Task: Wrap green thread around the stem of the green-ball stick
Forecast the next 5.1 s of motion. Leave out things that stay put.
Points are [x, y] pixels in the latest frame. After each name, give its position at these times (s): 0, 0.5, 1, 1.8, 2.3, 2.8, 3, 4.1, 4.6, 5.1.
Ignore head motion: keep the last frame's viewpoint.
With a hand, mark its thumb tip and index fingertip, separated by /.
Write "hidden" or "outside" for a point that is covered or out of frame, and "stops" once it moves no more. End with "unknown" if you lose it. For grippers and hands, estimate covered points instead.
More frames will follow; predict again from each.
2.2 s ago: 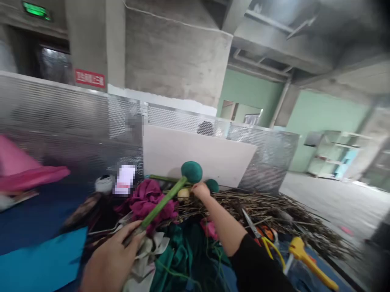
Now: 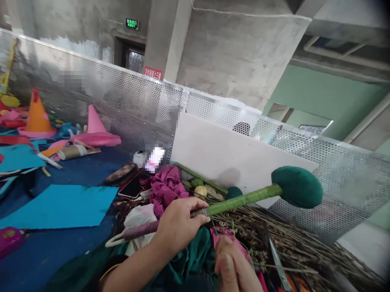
stick with green ball head and loop handle: [208, 211] [207, 217] [205, 237] [207, 238] [198, 207] [212, 220] [216, 220] [211, 214] [207, 219] [206, 233]
green thread: hidden hidden [235, 271] [239, 274] [251, 264] [233, 269] [221, 252] hidden [212, 258] [230, 270]
left hand: [207, 219]/[209, 207] [202, 222]/[208, 214] [206, 239]/[210, 241] [215, 242]/[225, 248] [193, 211]/[201, 206] [195, 221]/[204, 216] [205, 226]/[211, 219] [205, 221]/[209, 216] [201, 223]/[207, 219] [206, 237]/[211, 238]

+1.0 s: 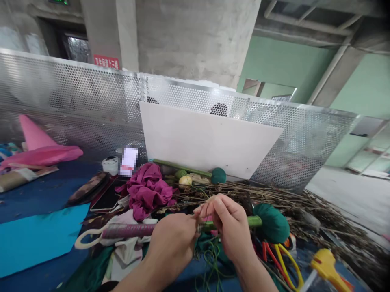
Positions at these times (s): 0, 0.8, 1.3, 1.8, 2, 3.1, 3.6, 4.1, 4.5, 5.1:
stick with green ball head and loop handle: [189, 228] [189, 230] [175, 203] [188, 213] [192, 212] [190, 205] [187, 210] [190, 224] [190, 226] [179, 224]
green thread: [212, 255] [218, 255] [227, 242] [218, 249] [204, 238] hidden [189, 252] [211, 254] [215, 254] [216, 252]
left hand: [190, 229]/[195, 230] [197, 231]/[208, 232] [170, 209]/[178, 201] [169, 220]/[180, 211] [179, 221]/[186, 212] [184, 214]/[188, 208] [181, 217]/[188, 211] [190, 228]/[195, 227] [192, 229]/[204, 224] [188, 228]/[202, 226]
right hand: [213, 198]/[208, 217] [214, 188]/[209, 205] [267, 186]/[263, 200] [247, 185]/[250, 193] [219, 197]/[216, 194] unknown

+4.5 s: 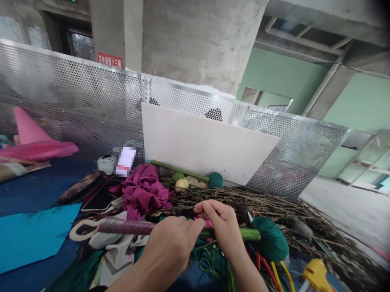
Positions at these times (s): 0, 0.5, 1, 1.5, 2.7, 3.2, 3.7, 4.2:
stick with green ball head and loop handle: [186, 231] [175, 228] [164, 207] [177, 212] [185, 210] [186, 224] [185, 228] [186, 230]
green thread: [210, 261] [212, 259] [231, 243] [239, 248] [229, 258] [243, 264] [245, 258] [213, 260]
left hand: [188, 233]/[200, 229] [184, 232]/[198, 231] [164, 210]/[172, 202] [171, 216]/[179, 206] [181, 218]/[188, 208] [184, 228]/[186, 225] [186, 229]/[190, 230] [184, 235]/[191, 232]
right hand: [203, 202]/[194, 211] [203, 201]/[195, 212] [281, 194]/[273, 196] [239, 193]/[242, 206] [185, 240]/[178, 258] [199, 218]/[188, 227] [196, 222]/[183, 226] [200, 216]/[189, 226]

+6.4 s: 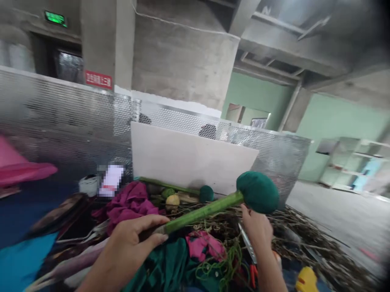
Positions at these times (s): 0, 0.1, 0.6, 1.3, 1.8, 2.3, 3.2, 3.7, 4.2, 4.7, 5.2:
stick with green ball head and loop handle: [166, 229] [168, 229] [169, 225] [176, 230] [176, 234] [177, 246] [173, 247] [155, 230] [177, 231] [172, 224] [182, 230]
green thread: hidden [218, 269] [222, 265] [220, 266] [226, 267] [229, 270] [205, 273] [223, 268] [222, 265] [220, 261] [221, 259]
left hand: [162, 235]/[166, 225] [163, 235]/[169, 225] [168, 234]/[173, 221] [175, 246]/[178, 232] [171, 243]/[180, 231] [175, 250]/[179, 255] [179, 250]/[189, 248] [154, 234]/[164, 226] [167, 244]/[176, 228] [169, 236]/[176, 221] [176, 240]/[183, 228]

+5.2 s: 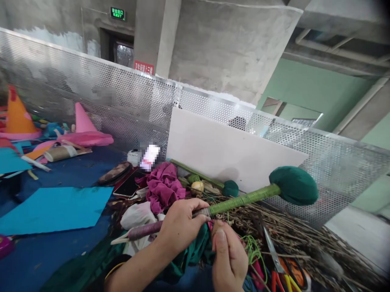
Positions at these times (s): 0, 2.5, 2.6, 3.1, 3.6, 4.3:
stick with green ball head and loop handle: [211, 211] [208, 211] [209, 208] [208, 206] [210, 210] [208, 223]
green thread: [251, 250] [256, 261] [244, 265] [255, 267] [253, 266] [230, 258]
left hand: [206, 217]/[212, 210] [201, 217]/[207, 208] [203, 215]/[209, 206] [203, 213]/[208, 205] [204, 217]/[209, 213] [203, 226]/[206, 228]
right hand: [216, 236]/[212, 240] [246, 199]/[242, 196] [227, 205]/[219, 202] [226, 227]/[214, 244] [216, 229]/[212, 249] [223, 210]/[215, 218]

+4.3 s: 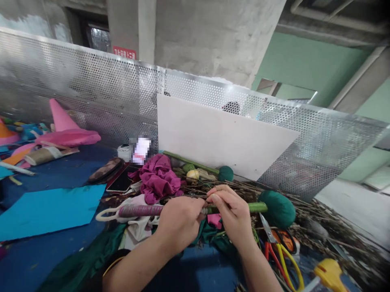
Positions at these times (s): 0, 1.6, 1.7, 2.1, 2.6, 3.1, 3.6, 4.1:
stick with green ball head and loop handle: [201, 209] [198, 196] [199, 196] [191, 186] [202, 194] [198, 194] [206, 197] [199, 191]
green thread: [221, 238] hidden [233, 232] [236, 228] [237, 230] [241, 231] [245, 237] [241, 230]
left hand: [197, 213]/[200, 213] [188, 200]/[194, 193] [191, 201]/[197, 193] [187, 194]/[192, 183] [196, 201]/[200, 186] [193, 198]/[195, 178] [200, 203]/[205, 196] [194, 196]/[198, 188]

